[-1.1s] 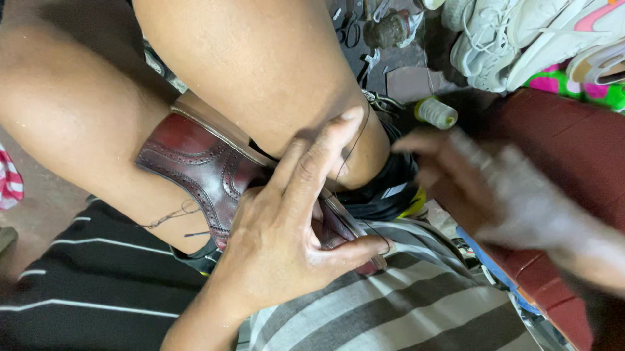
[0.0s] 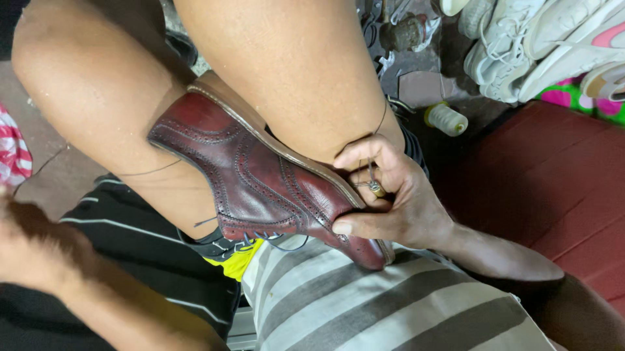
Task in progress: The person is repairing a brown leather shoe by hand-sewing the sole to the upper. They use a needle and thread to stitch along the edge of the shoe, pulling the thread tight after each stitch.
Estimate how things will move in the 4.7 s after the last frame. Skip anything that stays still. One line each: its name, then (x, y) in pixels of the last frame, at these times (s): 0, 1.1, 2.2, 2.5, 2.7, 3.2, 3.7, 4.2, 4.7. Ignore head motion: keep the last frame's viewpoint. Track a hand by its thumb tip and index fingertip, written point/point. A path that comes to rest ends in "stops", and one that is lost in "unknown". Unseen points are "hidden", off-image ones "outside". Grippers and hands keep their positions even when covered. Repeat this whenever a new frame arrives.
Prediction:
brown leather brogue shoe: (269, 185) (278, 184) (275, 192) (264, 183) (264, 167) (271, 192) (287, 214) (291, 188) (289, 183)
stitching awl with yellowish handle: (374, 187) (433, 197) (368, 133) (373, 134) (371, 132) (359, 132) (364, 198) (375, 249) (353, 240)
black sewing thread: hidden (146, 172) (149, 194) (143, 184) (159, 169) (259, 157) (375, 142) (368, 183) (368, 183)
right hand: (343, 228)/(343, 168) (387, 237)/(368, 145) (347, 144)/(364, 171) (352, 142)/(370, 172) (349, 135)/(363, 168) (343, 142)/(356, 166) (360, 187)/(353, 210) (399, 255)/(373, 234) (385, 246)/(345, 228)

